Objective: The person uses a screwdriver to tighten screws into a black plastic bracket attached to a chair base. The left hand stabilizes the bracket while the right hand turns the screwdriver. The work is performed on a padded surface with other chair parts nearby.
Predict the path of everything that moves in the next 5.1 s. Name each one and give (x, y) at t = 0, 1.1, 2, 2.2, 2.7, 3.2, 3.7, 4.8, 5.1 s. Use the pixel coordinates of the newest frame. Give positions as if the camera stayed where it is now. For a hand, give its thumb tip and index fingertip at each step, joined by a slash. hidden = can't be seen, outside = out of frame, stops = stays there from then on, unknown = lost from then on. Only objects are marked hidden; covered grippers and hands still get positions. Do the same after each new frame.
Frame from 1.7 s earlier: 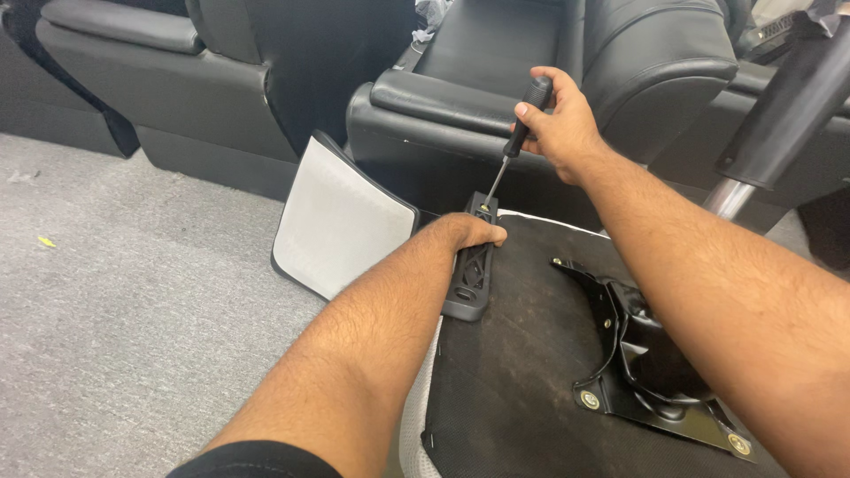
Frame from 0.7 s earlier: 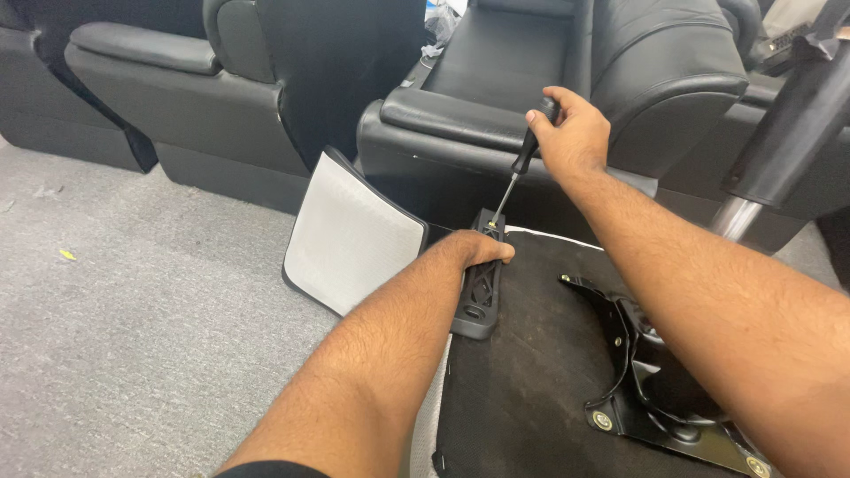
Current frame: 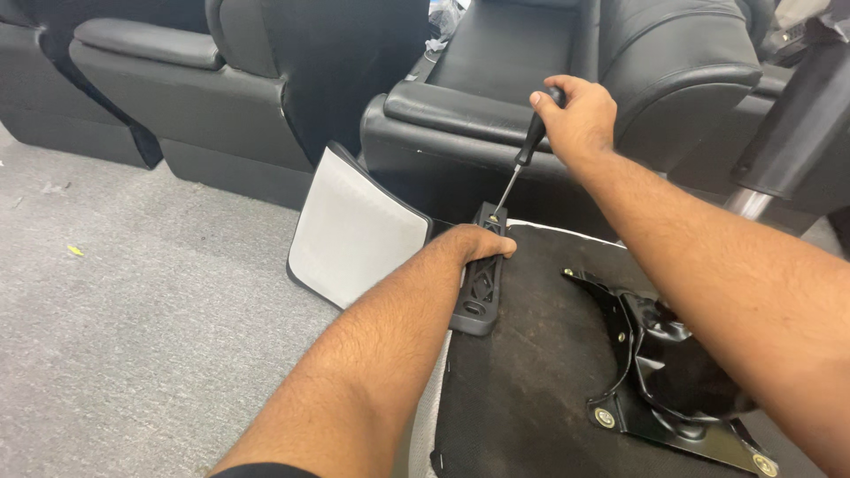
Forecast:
right hand: (537, 99)/(550, 86) (537, 104)/(556, 94) (543, 100)/(547, 68) (537, 102)/(542, 95) (542, 109)/(538, 94) (522, 124)/(553, 92) (519, 124)/(557, 97) (528, 123)/(559, 99) (530, 120)/(565, 99)

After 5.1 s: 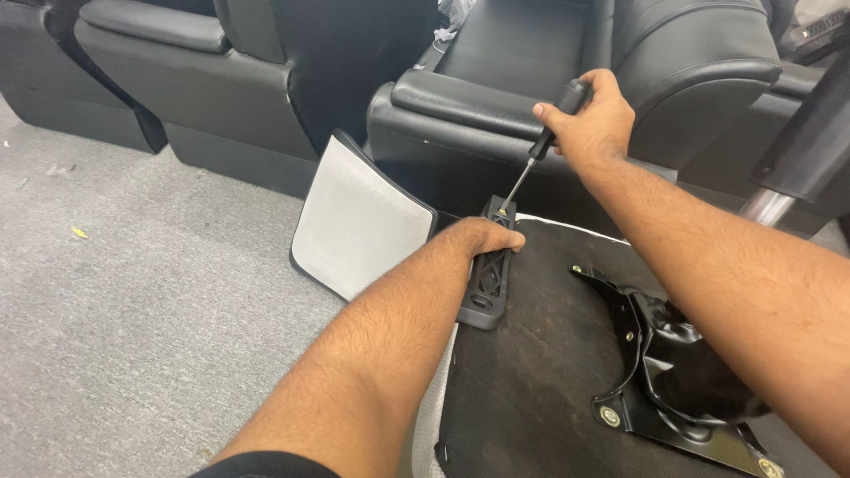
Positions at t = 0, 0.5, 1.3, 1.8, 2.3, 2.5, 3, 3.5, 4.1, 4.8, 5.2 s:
right hand: (540, 110)/(576, 88) (537, 111)/(574, 88) (524, 107)/(554, 76) (530, 102)/(547, 74) (534, 92)/(561, 72) (534, 90)/(548, 74) (551, 100)/(561, 81) (554, 99)/(560, 74) (552, 93)/(566, 67) (548, 95)/(561, 79) (551, 92)/(556, 79)

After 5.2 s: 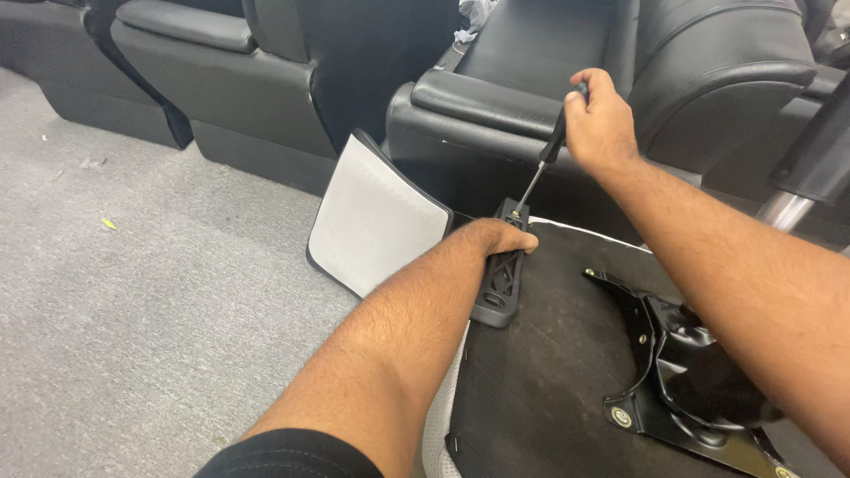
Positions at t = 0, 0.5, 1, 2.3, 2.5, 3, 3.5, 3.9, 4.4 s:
black-handled screwdriver: (552, 147) (552, 154) (575, 131) (557, 149) stops
right hand: (573, 93)/(578, 80) (564, 114)/(573, 97) (582, 104)/(606, 62) (556, 111)/(587, 93) (560, 117)/(582, 83) (547, 119)/(576, 79) (558, 98)/(571, 95) (561, 99)/(593, 75) (570, 103)/(581, 85)

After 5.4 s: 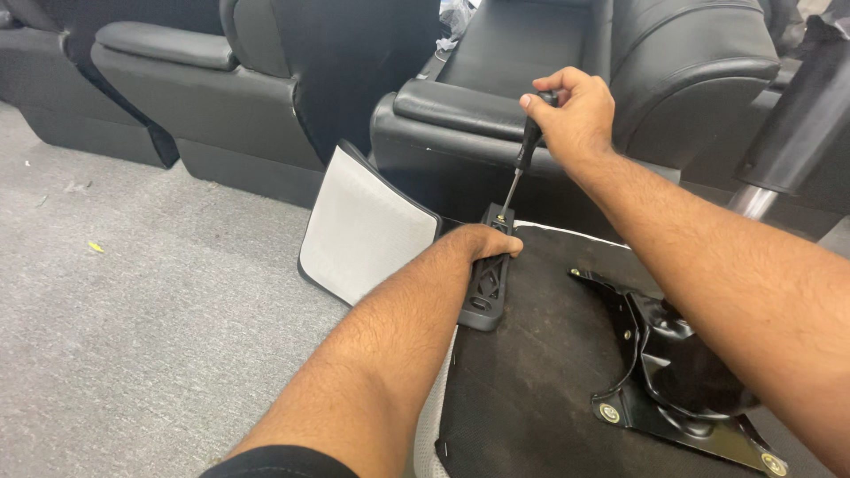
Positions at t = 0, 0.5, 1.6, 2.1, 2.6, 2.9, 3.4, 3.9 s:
right hand: (526, 102)/(542, 90) (537, 106)/(543, 86) (530, 115)/(525, 92) (529, 109)/(536, 89) (535, 98)/(557, 84) (531, 100)/(545, 74) (529, 95)/(541, 77) (555, 98)/(559, 77)

